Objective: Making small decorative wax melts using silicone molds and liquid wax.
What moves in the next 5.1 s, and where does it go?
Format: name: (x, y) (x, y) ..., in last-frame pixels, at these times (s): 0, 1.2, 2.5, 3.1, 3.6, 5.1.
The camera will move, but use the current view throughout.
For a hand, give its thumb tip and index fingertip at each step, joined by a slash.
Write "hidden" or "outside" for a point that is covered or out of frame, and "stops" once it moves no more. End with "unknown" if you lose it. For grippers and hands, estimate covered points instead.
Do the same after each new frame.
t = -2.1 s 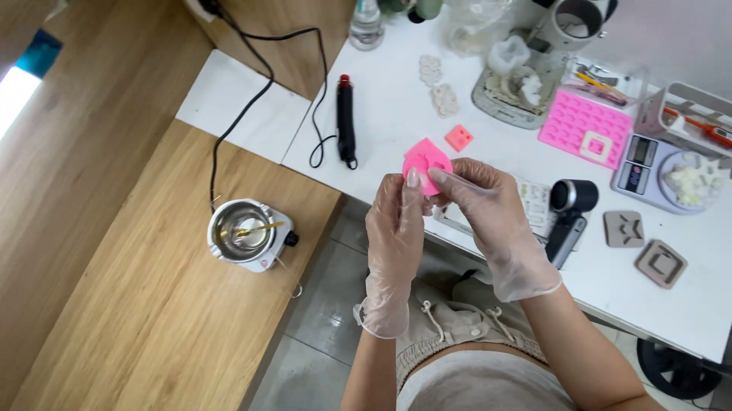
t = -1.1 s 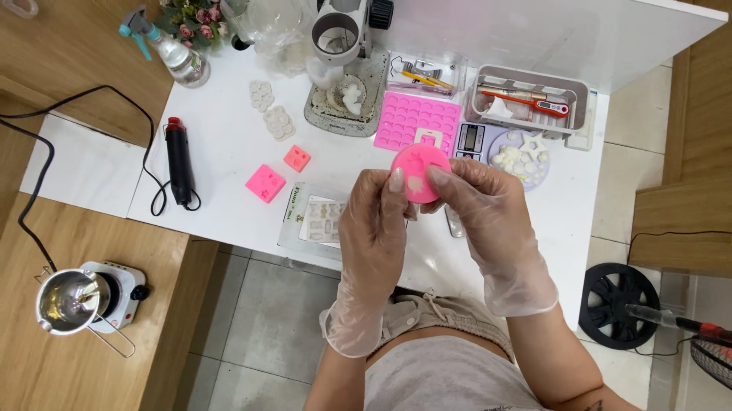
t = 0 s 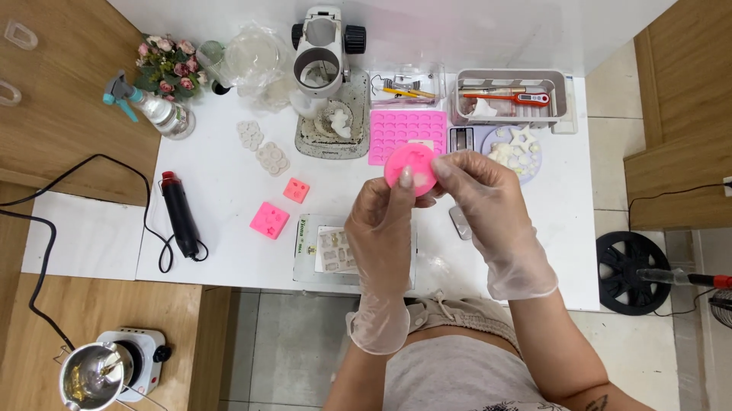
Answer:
round pink silicone mold: (412, 169) (415, 164) (413, 167) (398, 160) (401, 180) (399, 181)
small white wax melt: (420, 179) (420, 176) (420, 176) (411, 159) (407, 173) (404, 175)
left hand: (409, 172)/(416, 191) (400, 168)/(413, 184) (398, 170)/(414, 189) (394, 166)/(400, 175) (395, 167)/(399, 184) (384, 166)/(395, 175)
right hand: (434, 167)/(429, 169) (431, 160)/(429, 171) (436, 163)/(433, 175) (425, 165)/(417, 155) (418, 163)/(414, 163) (413, 163)/(413, 174)

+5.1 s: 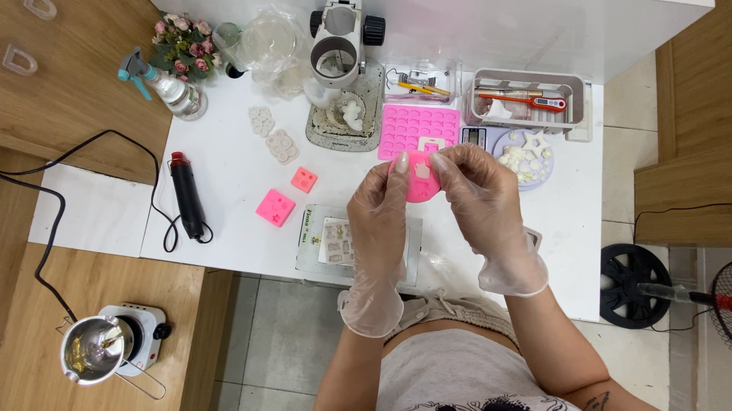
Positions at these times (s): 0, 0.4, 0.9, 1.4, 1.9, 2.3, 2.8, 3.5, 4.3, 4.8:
round pink silicone mold: (416, 177) (418, 175) (414, 173) (405, 171) (404, 168) (409, 165) (412, 175) (438, 190) (484, 266) (330, 181)
small white wax melt: (422, 171) (423, 169) (418, 165) (409, 165) (407, 163) hidden hidden (480, 174) (534, 174) (573, 189)
left hand: (402, 161)/(413, 171) (403, 159)/(414, 169) (397, 158)/(409, 165) (394, 156)/(400, 166) (395, 152)/(401, 163) (392, 154)/(402, 165) (398, 158)/(407, 167) (431, 183)/(435, 188) (475, 263)/(480, 252) (323, 185)/(325, 169)
right hand: (432, 160)/(432, 170) (432, 157)/(433, 167) (427, 155)/(426, 164) (421, 157)/(420, 163) (414, 158)/(416, 155) (398, 165)/(416, 135) (414, 181)/(414, 166) (475, 179)/(478, 170) (540, 181)/(533, 170) (581, 195)/(573, 186)

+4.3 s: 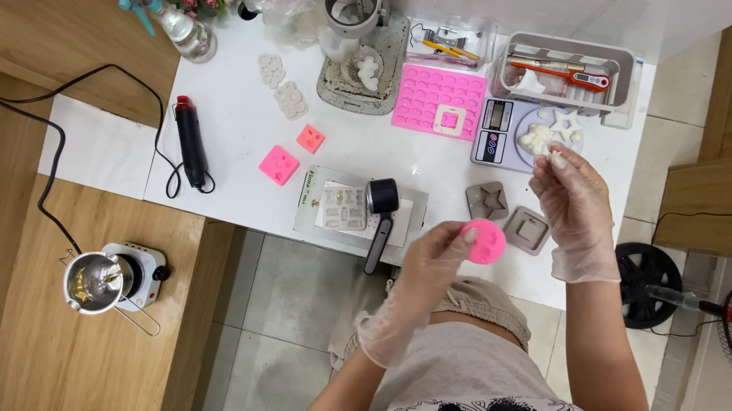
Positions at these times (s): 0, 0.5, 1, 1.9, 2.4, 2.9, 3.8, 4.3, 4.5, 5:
round pink silicone mold: (483, 242) (334, 137) (356, 143) (374, 125) stops
small white wax melt: (554, 151) (594, 171) (609, 231) (599, 172) (585, 164) (569, 149) (567, 154) (563, 144) (532, 137) hidden
left hand: (473, 240)/(481, 229) (325, 140)/(329, 123) (350, 143)/(357, 133) (510, 167)/(503, 162) (530, 152)/(502, 122) (521, 156)/(507, 122) (528, 146)/(516, 110) (524, 163)/(514, 137) (509, 172)/(494, 150) (500, 190)/(488, 167)
right hand: (559, 159)/(553, 146) (601, 179)/(595, 168) (609, 241)/(613, 231) (599, 177)/(602, 172) (593, 164)/(590, 162) (576, 146)/(575, 148) (574, 152)/(574, 154) (559, 144)/(565, 141) (530, 143)/(533, 136) (535, 143)/(537, 138)

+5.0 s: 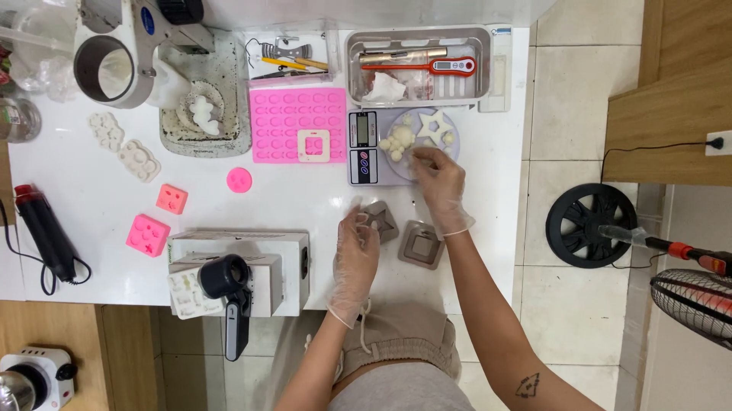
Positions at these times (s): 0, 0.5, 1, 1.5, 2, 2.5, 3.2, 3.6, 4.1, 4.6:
round pink silicone mold: (239, 179) (239, 179) (239, 179) (239, 179) (239, 179) (239, 179) (246, 142) (105, 177) (143, 301) (284, 283)
black handheld fan: (231, 293) (231, 293) (231, 293) (231, 293) (231, 293) (231, 293) (231, 293) (231, 293) (255, 259) (282, 291)
left hand: (374, 233)/(360, 207) (389, 265)/(386, 241) (366, 315)/(369, 290) (332, 378)/(341, 358) (165, 324)/(149, 302) (233, 172)/(235, 152) (250, 149)/(250, 138) (112, 178)/(102, 164) (145, 328)/(124, 283) (271, 307)/(265, 282)
right hand: (412, 161)/(414, 154) (500, 159)/(498, 154) (481, 198)/(479, 192) (438, 223)/(438, 215) (382, 245)/(384, 238) (390, 290)/(392, 282) (356, 309)/(361, 301) (237, 301)/(281, 270) (264, 282)/(285, 262) (286, 300)/(306, 277)

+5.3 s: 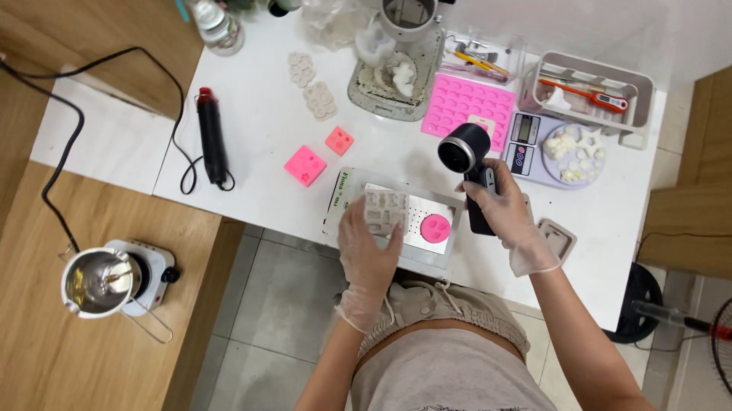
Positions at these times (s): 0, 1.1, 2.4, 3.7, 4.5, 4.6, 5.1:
black handheld fan: (471, 166) (432, 173) (452, 155) (417, 110) (424, 111) (426, 107) (422, 112)
light grey rectangular silicone mold: (384, 212) (369, 219) (350, 195) (373, 124) (364, 117) stops
small coral square silicone mold: (339, 140) (339, 140) (339, 140) (339, 140) (344, 129) (370, 133) (401, 148)
left hand: (401, 224)/(365, 193) (397, 232)/(342, 199) (372, 217)/(327, 176) (382, 155)/(366, 120) (353, 150)/(337, 126) (376, 158)/(365, 124) (403, 170)/(396, 144)
right hand: (465, 187)/(472, 166) (436, 198)/(443, 169) (449, 182)/(462, 158) (418, 120)/(422, 117) (421, 122)/(430, 120) (422, 120)/(432, 118) (416, 134)/(430, 121)

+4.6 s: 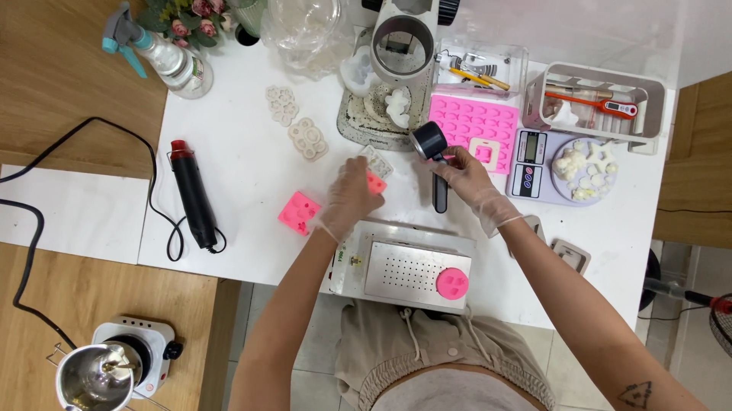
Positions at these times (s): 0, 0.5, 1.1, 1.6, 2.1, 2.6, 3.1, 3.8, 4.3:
black handheld fan: (433, 156) (429, 163) (405, 169) (401, 182) (398, 180) (405, 182) (396, 179) (389, 178) (404, 187)
small coral square silicone mold: (373, 183) (406, 193) (398, 197) (398, 197) (398, 197) hidden hidden hidden (449, 191)
left hand: (379, 198)/(364, 162) (408, 206)/(398, 177) (374, 178)/(363, 171) (402, 184)/(387, 181) (411, 179)/(394, 171) (412, 191)/(391, 174) (402, 192)/(381, 180) (389, 182)/(369, 173) (400, 182)/(381, 173)
right hand: (429, 164)/(438, 158) (423, 180)/(437, 162) (401, 191)/(413, 169) (400, 209)/(412, 185) (399, 215)/(417, 189) (401, 213)/(421, 194) (402, 204)/(419, 178) (412, 208)/(424, 180) (452, 209)/(460, 182)

